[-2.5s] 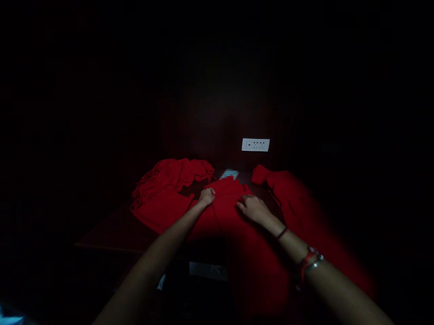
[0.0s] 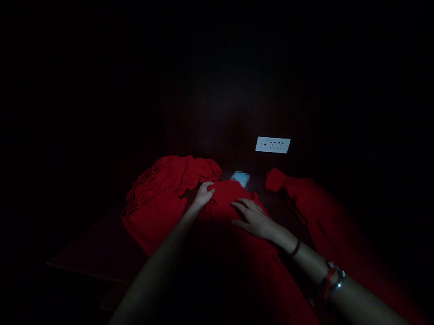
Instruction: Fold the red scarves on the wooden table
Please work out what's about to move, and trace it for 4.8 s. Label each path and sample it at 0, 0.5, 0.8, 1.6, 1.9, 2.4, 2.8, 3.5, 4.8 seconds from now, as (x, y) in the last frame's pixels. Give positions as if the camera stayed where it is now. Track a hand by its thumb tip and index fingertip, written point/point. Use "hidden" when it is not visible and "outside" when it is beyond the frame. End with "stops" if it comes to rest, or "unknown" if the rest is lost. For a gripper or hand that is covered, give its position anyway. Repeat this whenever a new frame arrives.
red fringed scarf: (229, 221) (235, 221) (245, 227) (239, 232) (239, 234) (248, 237) (240, 232) (244, 236) (247, 237)
left hand: (212, 191)/(215, 185) (222, 197)/(223, 182) (227, 190)/(232, 179) (187, 219)/(190, 206) (178, 220)/(182, 207) (241, 214)/(238, 207) (246, 219)/(234, 200) (235, 204)/(233, 197) (237, 217)/(233, 204)
right hand: (233, 223)/(231, 205) (227, 237)/(230, 229) (266, 217)/(260, 212) (242, 237)/(251, 222) (243, 226)/(249, 211) (266, 205)/(264, 206) (239, 197)/(241, 195) (254, 213)/(249, 205) (251, 230)/(253, 215)

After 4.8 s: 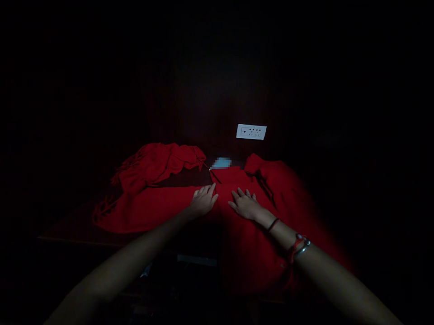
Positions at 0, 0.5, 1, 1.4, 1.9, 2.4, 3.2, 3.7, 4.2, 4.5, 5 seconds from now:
left hand: (217, 194)/(214, 184) (217, 209)/(210, 194) (209, 207)/(204, 192) (216, 208)/(216, 193) (201, 201)/(202, 191) (213, 175)/(213, 178) (213, 174)/(218, 173) (213, 176)/(213, 173) (228, 183)/(223, 173) (229, 182)/(224, 173) (229, 195)/(229, 181)
right hand: (228, 202)/(231, 192) (226, 182)/(224, 181) (220, 212)/(219, 194) (220, 208)/(221, 195) (219, 205)/(223, 192) (225, 190)/(227, 181) (242, 174)/(240, 176) (236, 177)/(237, 178) (239, 177)/(244, 170) (231, 191)/(236, 183) (233, 193)/(240, 182)

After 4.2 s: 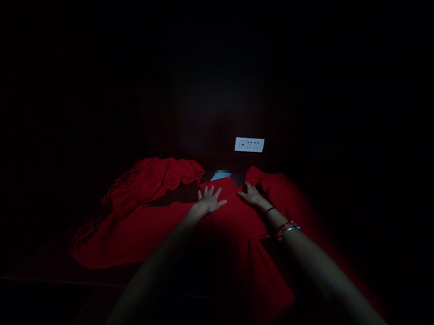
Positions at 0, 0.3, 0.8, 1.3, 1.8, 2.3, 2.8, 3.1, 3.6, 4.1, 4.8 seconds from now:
red fringed scarf: (224, 224) (223, 220) (228, 229) (233, 238) (233, 234) (235, 229) (233, 235) (235, 240) (234, 232) stops
left hand: (228, 199)/(222, 188) (229, 197)/(224, 188) (230, 213)/(229, 197) (233, 233)/(234, 215) unknown
right hand: (240, 192)/(244, 184) (232, 208)/(236, 198) (233, 211)/(240, 198) (257, 246)/(258, 234) (262, 231)/(261, 219) (267, 225)/(265, 214) (272, 231)/(265, 221) (269, 227)/(261, 214) (258, 238)/(250, 222) (269, 243)/(249, 226) (246, 229)/(243, 214)

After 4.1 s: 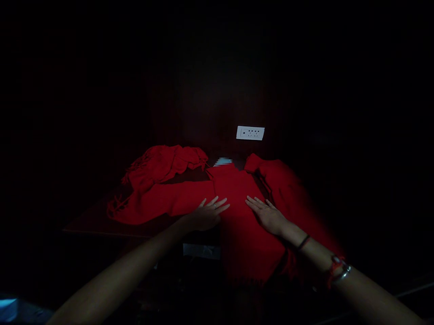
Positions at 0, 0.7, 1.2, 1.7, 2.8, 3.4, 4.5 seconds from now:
red fringed scarf: (231, 208) (231, 207) (225, 204) (221, 200) (240, 208) (223, 209) (233, 194)
left hand: (217, 218)/(229, 206) (226, 203)/(228, 193) (208, 194)/(208, 185) (166, 168)/(165, 171) (229, 180)/(232, 176) (196, 187)/(192, 184) (185, 182)/(185, 176)
right hand: (261, 214)/(246, 202) (243, 203)/(241, 192) (234, 202)/(235, 191) (222, 184)/(220, 183) (242, 187)/(242, 177) (223, 195)/(221, 182) (259, 177)/(257, 180)

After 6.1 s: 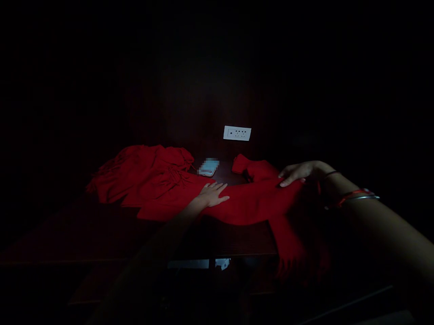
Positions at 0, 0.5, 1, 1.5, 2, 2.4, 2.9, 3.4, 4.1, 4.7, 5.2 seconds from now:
red fringed scarf: (231, 202) (211, 201) (199, 195) (196, 193) (199, 197) (198, 198) (200, 195) (200, 196) (197, 198) (204, 198) (203, 200)
left hand: (229, 198)/(226, 185) (182, 180)/(173, 167) (125, 164)/(125, 158) (80, 146)/(87, 144) (157, 181)/(154, 167) (144, 174)/(147, 173) (140, 180)/(142, 178) (155, 185)/(160, 182) (141, 172)/(144, 169) (180, 172)/(183, 170) (180, 175)/(178, 180)
right hand: (283, 186)/(281, 186) (276, 183)/(274, 184) (203, 188)/(207, 178) (205, 193)/(205, 183) (204, 193)/(205, 183) (207, 192)/(209, 182) (208, 188)/(209, 179) (211, 190)/(210, 179) (176, 186)/(171, 186) (190, 172)/(185, 172) (212, 183)/(211, 181)

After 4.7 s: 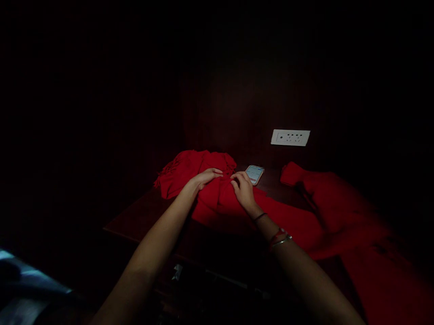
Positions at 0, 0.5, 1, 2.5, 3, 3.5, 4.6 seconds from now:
red fringed scarf: (248, 209) (246, 211) (246, 207) (246, 208) (258, 211) (265, 209) (264, 210)
left hand: (224, 178)/(227, 176) (224, 182)/(221, 186) (226, 188)/(223, 174) (219, 187)/(222, 184) (227, 196)/(229, 192) (220, 208)/(223, 194) (245, 184)/(245, 178)
right hand: (234, 180)/(229, 179) (257, 195)/(256, 192) (255, 196)/(256, 192) (252, 192)/(254, 197) (297, 201)/(295, 195) (319, 190)/(314, 188) (301, 197)/(292, 195)

